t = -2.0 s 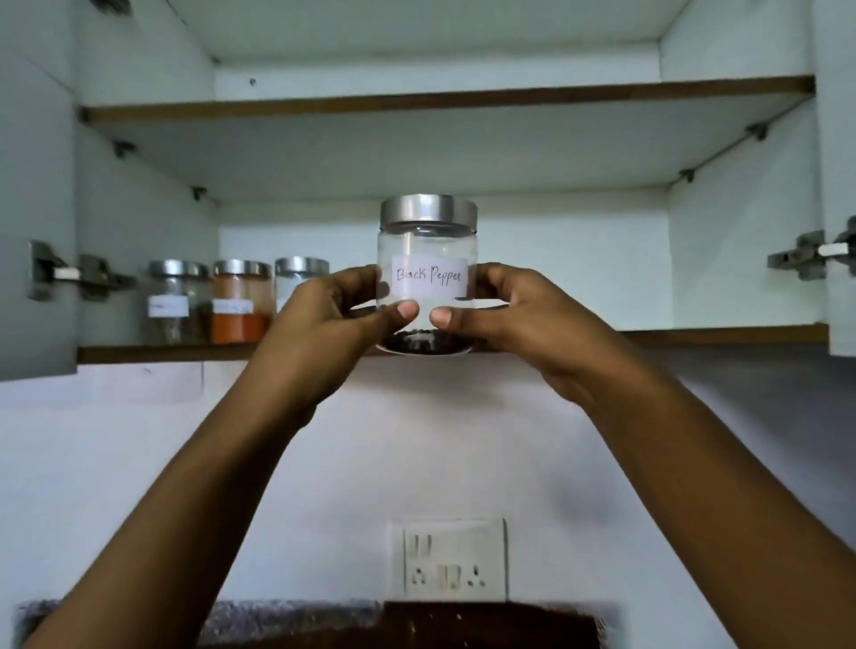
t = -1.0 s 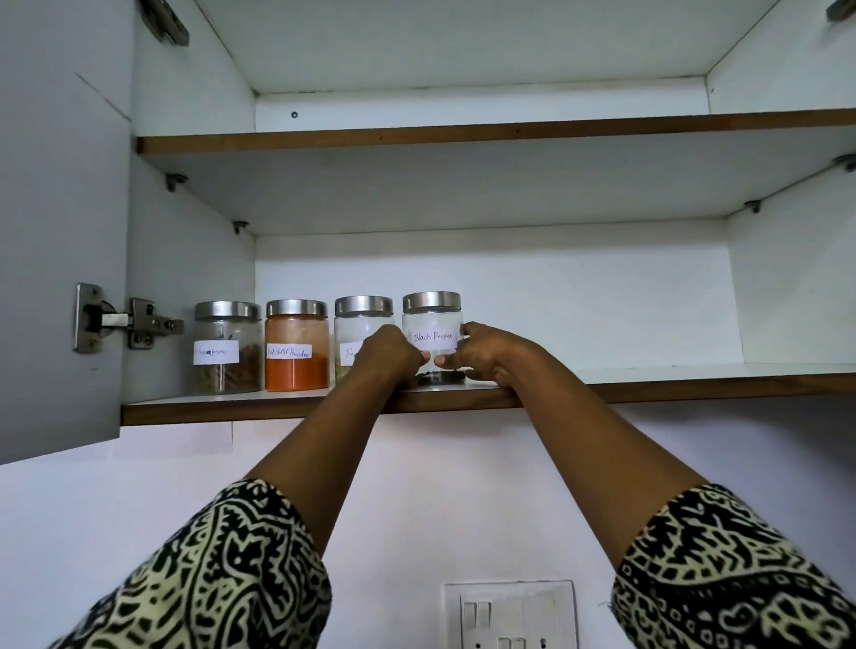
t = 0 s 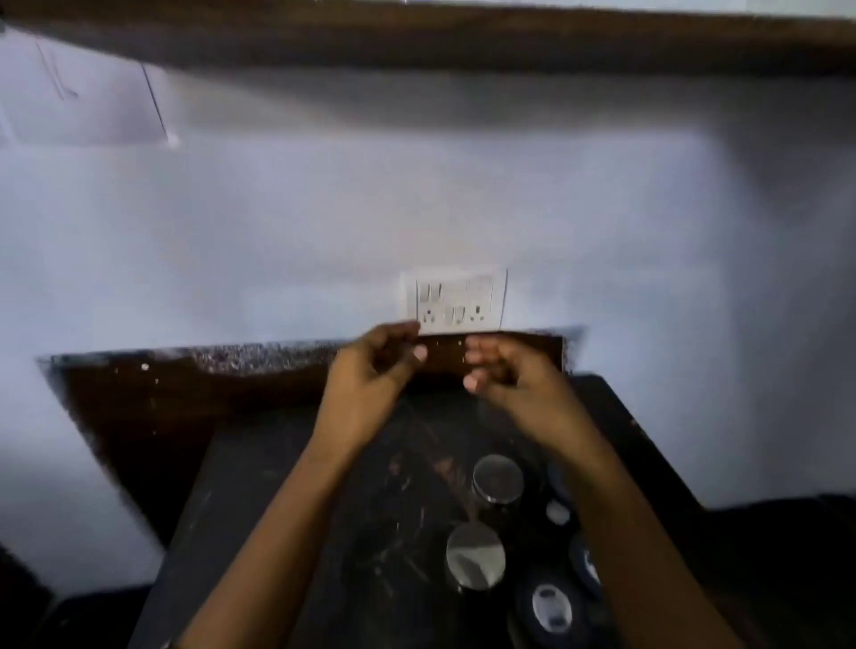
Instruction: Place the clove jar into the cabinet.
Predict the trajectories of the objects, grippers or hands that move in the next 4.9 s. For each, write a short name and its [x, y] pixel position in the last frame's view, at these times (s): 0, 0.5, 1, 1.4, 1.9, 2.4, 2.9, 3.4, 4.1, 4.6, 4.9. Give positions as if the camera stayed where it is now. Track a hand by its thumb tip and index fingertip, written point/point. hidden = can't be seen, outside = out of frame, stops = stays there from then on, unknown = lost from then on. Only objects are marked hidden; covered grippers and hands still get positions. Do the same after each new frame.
steel-lidded cloves jar: [475, 569] [471, 566] [470, 521] [481, 416] [579, 303] [720, 242] [834, 230] [833, 220] outside outside outside
left hand: [423, 351]/[423, 326] [471, 599]/[448, 517] [472, 559]/[455, 489] [483, 412]/[459, 364] [597, 335]/[522, 274] [702, 259]/[602, 227] [754, 255]/[700, 225] [754, 262]/[694, 222] [780, 179]/[698, 135] outside outside
right hand: [464, 385]/[461, 342] [482, 605]/[488, 516] [483, 552]/[482, 483] [504, 438]/[497, 375] [533, 366]/[574, 268] [637, 298]/[666, 227] [762, 284]/[741, 219] [775, 260]/[758, 212] [776, 196]/[782, 129] outside outside

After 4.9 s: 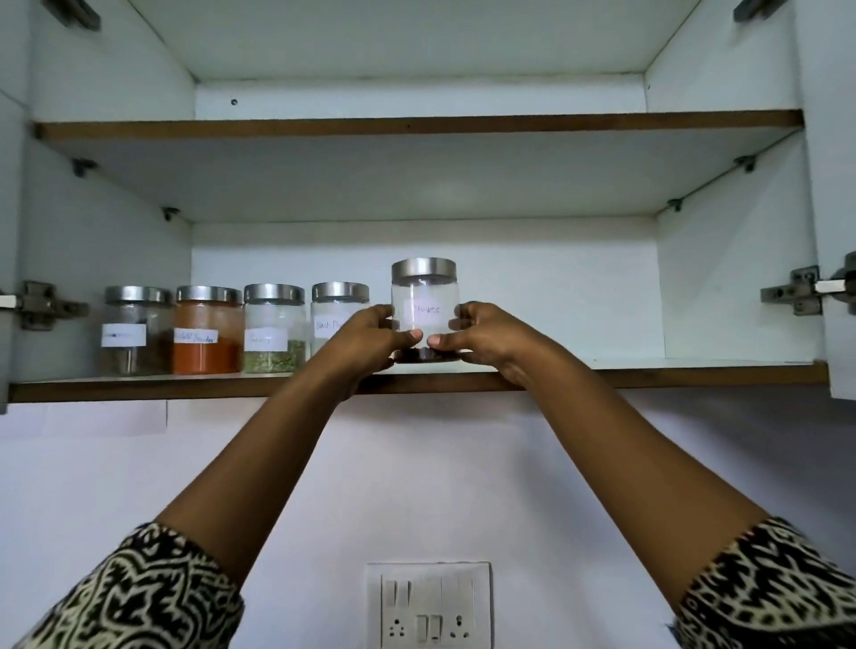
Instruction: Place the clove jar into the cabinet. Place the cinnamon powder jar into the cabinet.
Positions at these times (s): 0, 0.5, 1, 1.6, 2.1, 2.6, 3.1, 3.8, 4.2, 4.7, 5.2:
steel-lidded cloves jar: [425, 309] [417, 323] [413, 323] stops
steel-lidded cinnamon jar: outside outside outside outside outside outside outside outside outside [638, 624] [700, 597]
left hand: [420, 335]/[412, 319] [416, 341]/[402, 341] [409, 341]/[388, 339] [401, 345]/[384, 341] [391, 388]/[395, 358] outside outside outside outside/[524, 606] [676, 631]/[598, 548] [716, 617]/[664, 557]
right hand: [428, 346]/[442, 320] [419, 360]/[429, 340] [416, 355]/[436, 334] [406, 356]/[432, 335] [405, 394]/[428, 348] outside outside outside outside/[577, 608] outside/[670, 548] outside/[726, 539]

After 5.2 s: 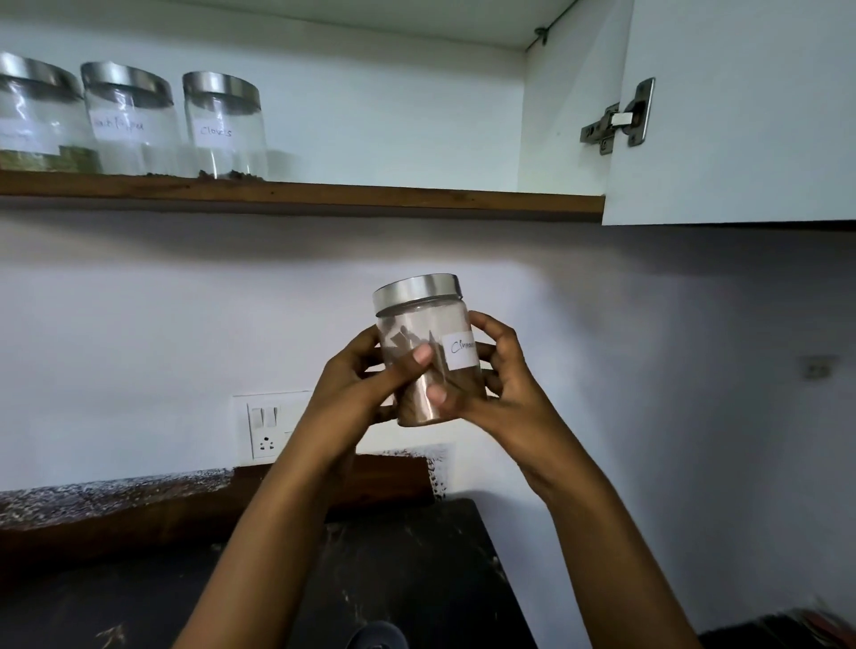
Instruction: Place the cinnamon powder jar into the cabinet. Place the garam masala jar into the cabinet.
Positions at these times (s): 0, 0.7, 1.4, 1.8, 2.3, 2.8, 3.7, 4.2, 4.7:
steel-lidded cinnamon jar: [429, 349] [470, 335] [431, 200] [363, 98] [319, 131] [318, 141] [306, 137] stops
left hand: [429, 356]/[421, 330] [444, 349]/[434, 315] [438, 231]/[402, 171] [357, 126]/[333, 95] [319, 149]/[305, 142] [313, 154]/[293, 155] [289, 161]/[276, 153] [263, 404]/[263, 365] outside
right hand: [420, 390]/[461, 310] [487, 375]/[485, 322] [431, 250]/[452, 188] [360, 143]/[386, 112] [317, 172]/[333, 155] [313, 175]/[330, 164] [307, 169]/[346, 146] [255, 441]/[275, 393] outside

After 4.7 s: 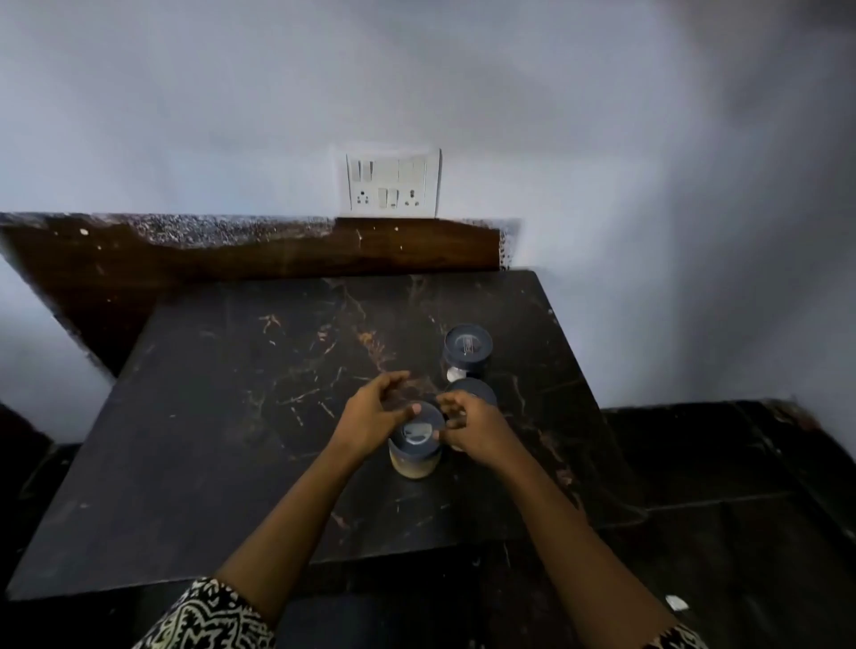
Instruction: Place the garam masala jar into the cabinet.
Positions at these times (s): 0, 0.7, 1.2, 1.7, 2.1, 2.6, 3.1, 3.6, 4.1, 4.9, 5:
grey-lidded garam masala jar: [416, 440] [408, 437] [453, 324] [575, 207] [648, 136] [718, 92] [726, 76] [728, 46] outside outside outside
left hand: [419, 410]/[407, 374] [415, 458]/[390, 395] [459, 309]/[406, 250] [537, 216]/[517, 198] [615, 165]/[584, 162] [660, 112]/[654, 116] [656, 105]/[638, 67] [695, 102]/[659, 33] outside outside outside
right hand: [433, 435]/[436, 403] [426, 455]/[439, 404] [438, 370]/[467, 269] [537, 268]/[538, 198] [605, 189]/[620, 126] [683, 147]/[663, 101] [672, 122]/[692, 80] [699, 101]/[703, 55] outside outside outside

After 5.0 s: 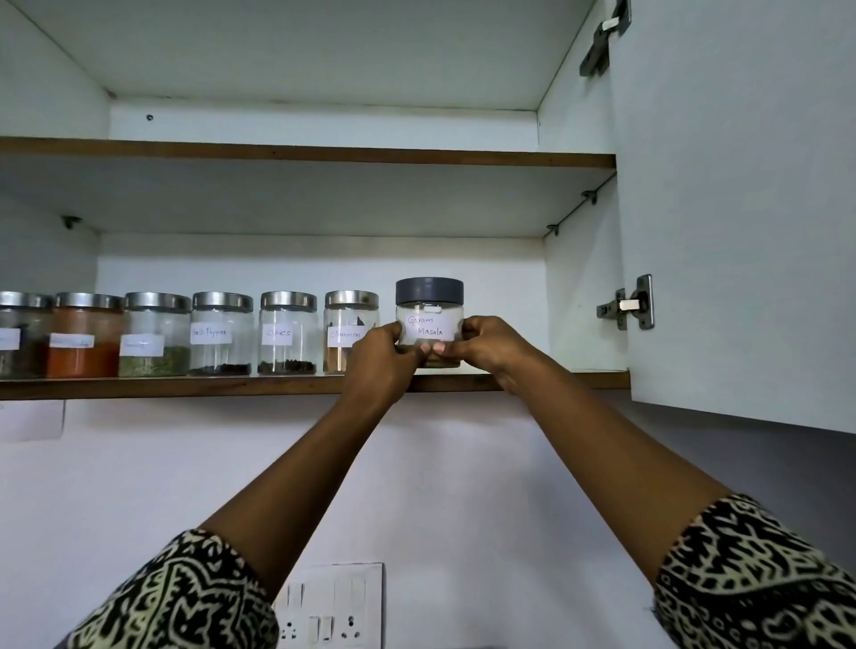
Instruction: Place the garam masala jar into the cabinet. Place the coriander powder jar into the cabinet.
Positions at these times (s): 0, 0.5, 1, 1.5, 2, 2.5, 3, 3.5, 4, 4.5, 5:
grey-lidded garam masala jar: [429, 322] [419, 331] stops
grey-lidded coriander powder jar: outside outside outside outside outside outside outside outside outside outside [364, 599]
left hand: [424, 342]/[419, 337] [422, 352]/[397, 356] [410, 353]/[388, 354] [411, 366]/[400, 332] outside outside outside outside outside/[238, 631] outside [318, 619]/[359, 573]
right hand: [432, 353]/[443, 335] [416, 360]/[428, 349] [413, 360]/[428, 352] [420, 367]/[451, 324] outside outside outside outside outside/[321, 640] outside/[331, 602] outside/[377, 578]

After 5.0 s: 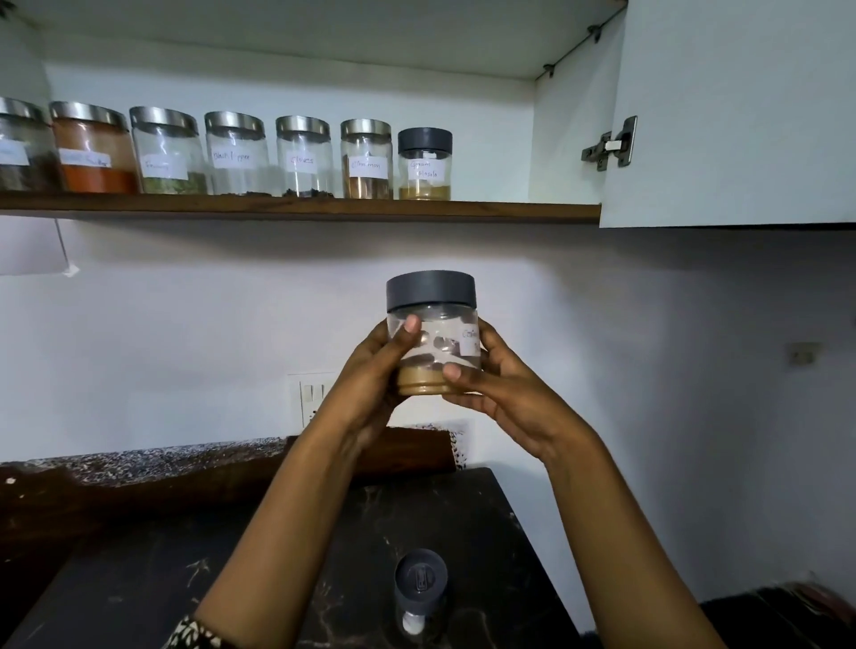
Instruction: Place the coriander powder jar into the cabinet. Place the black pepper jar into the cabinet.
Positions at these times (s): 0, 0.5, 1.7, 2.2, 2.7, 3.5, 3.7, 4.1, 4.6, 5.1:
grey-lidded coriander powder jar: [433, 332] [483, 282] [529, 237] [518, 152] [493, 163] [489, 168] [492, 166] [497, 178] hidden hidden
grey-lidded jar of dark spice: [420, 593] [420, 593] [420, 593] [420, 593] [420, 593] [420, 593] [420, 593] [420, 593] [422, 590] [416, 566]
left hand: [431, 319]/[429, 317] [442, 294]/[442, 290] [512, 271]/[478, 235] [505, 174]/[488, 179] [486, 182]/[460, 190] [481, 187]/[457, 178] [481, 184]/[468, 182] [461, 340]/[458, 323] [423, 621]/[395, 555] [422, 586]/[395, 534]
right hand: [439, 371]/[447, 314] [493, 296]/[490, 276] [521, 268]/[523, 240] [510, 179]/[517, 164] [491, 187]/[497, 181] [490, 191]/[495, 187] [491, 192]/[510, 175] [461, 355]/[466, 324] [443, 640]/[446, 566] [418, 595]/[433, 541]

